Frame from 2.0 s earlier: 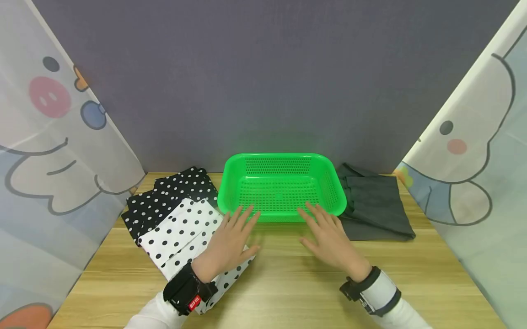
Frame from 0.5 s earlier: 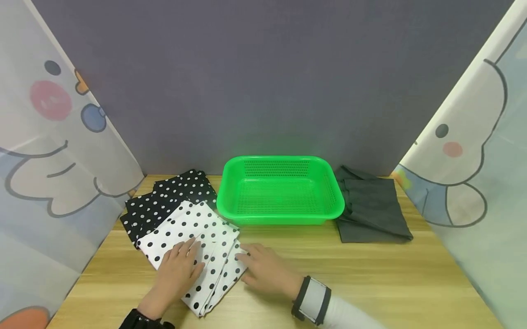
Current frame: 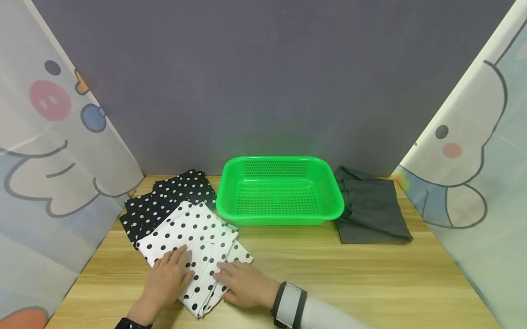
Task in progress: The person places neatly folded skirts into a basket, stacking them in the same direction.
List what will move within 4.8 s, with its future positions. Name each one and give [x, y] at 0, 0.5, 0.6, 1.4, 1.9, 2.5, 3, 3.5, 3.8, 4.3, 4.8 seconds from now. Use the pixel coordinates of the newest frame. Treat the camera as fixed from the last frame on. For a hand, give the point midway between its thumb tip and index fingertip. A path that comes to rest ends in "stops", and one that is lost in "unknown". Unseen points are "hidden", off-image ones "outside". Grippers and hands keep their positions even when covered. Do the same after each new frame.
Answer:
white skirt with black polka dots: [193, 254] [201, 262] [206, 264] [234, 270] [252, 272] [272, 270] [281, 269] stops
left hand: [185, 268] [194, 277] [198, 280] [221, 287] [237, 289] [256, 293] [265, 292] [265, 290] [259, 277] [242, 264] [241, 268]
right hand: [213, 292] [226, 288] [231, 286] [263, 284] [277, 277] [296, 275] [305, 273] [307, 271] [317, 265] [323, 266] [322, 266]

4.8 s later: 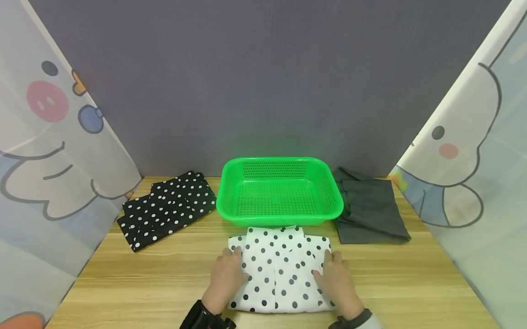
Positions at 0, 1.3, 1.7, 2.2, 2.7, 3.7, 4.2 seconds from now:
white skirt with black polka dots: [279, 270] [278, 271] [277, 273] [277, 244] [276, 225] [279, 186] [279, 184]
left hand: [241, 269] [236, 271] [232, 274] [233, 244] [235, 223] [241, 182] [243, 177]
right hand: [323, 267] [322, 266] [327, 268] [325, 241] [321, 221] [319, 178] [313, 176]

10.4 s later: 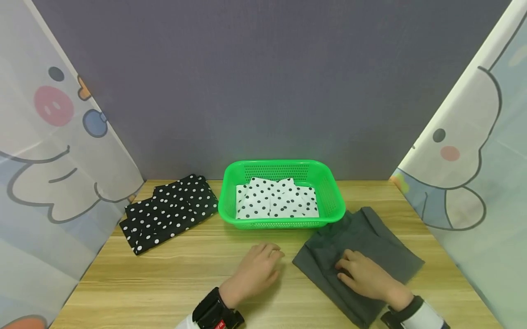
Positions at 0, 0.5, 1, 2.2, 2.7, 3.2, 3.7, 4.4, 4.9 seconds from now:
dark grey pleated skirt: [359, 262] [347, 270] [340, 272] [302, 275] [288, 275] [287, 276] stops
left hand: [281, 269] [302, 285] [302, 289] [263, 279] [249, 277] [248, 276] [243, 261] [245, 265] [245, 266]
right hand: [340, 280] [321, 286] [313, 292] [329, 286] [314, 286] [315, 281] [332, 266] [323, 269] [318, 267]

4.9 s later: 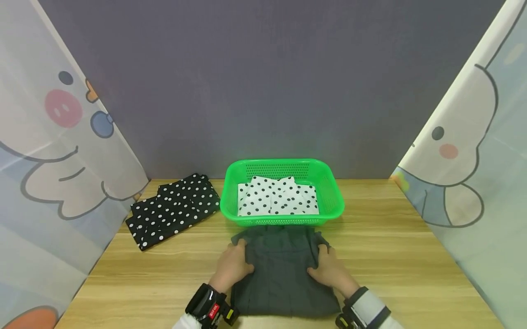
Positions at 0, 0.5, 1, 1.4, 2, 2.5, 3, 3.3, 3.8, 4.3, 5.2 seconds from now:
dark grey pleated skirt: [282, 271] [282, 270] [282, 272] [282, 274] [285, 273] [286, 251] [284, 224] [283, 211] [283, 188] [282, 181] [281, 190]
left hand: [246, 261] [247, 261] [246, 261] [243, 264] [244, 266] [244, 244] [244, 215] [246, 200] [248, 176] [250, 170] [253, 181]
right hand: [317, 263] [318, 261] [320, 261] [321, 265] [325, 270] [325, 246] [321, 212] [320, 198] [319, 174] [314, 169] [309, 180]

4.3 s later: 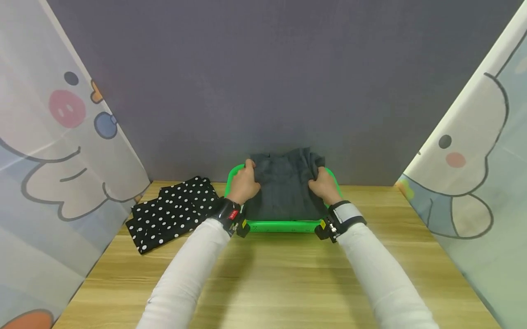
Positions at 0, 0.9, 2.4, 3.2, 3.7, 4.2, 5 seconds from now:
dark grey pleated skirt: [285, 186] [284, 195] [282, 199] stops
left hand: [253, 175] [255, 185] [257, 199] [242, 221] [223, 242] [194, 226] [183, 215]
right hand: [318, 174] [312, 186] [304, 196] [294, 227] [296, 251] [296, 258] [287, 264]

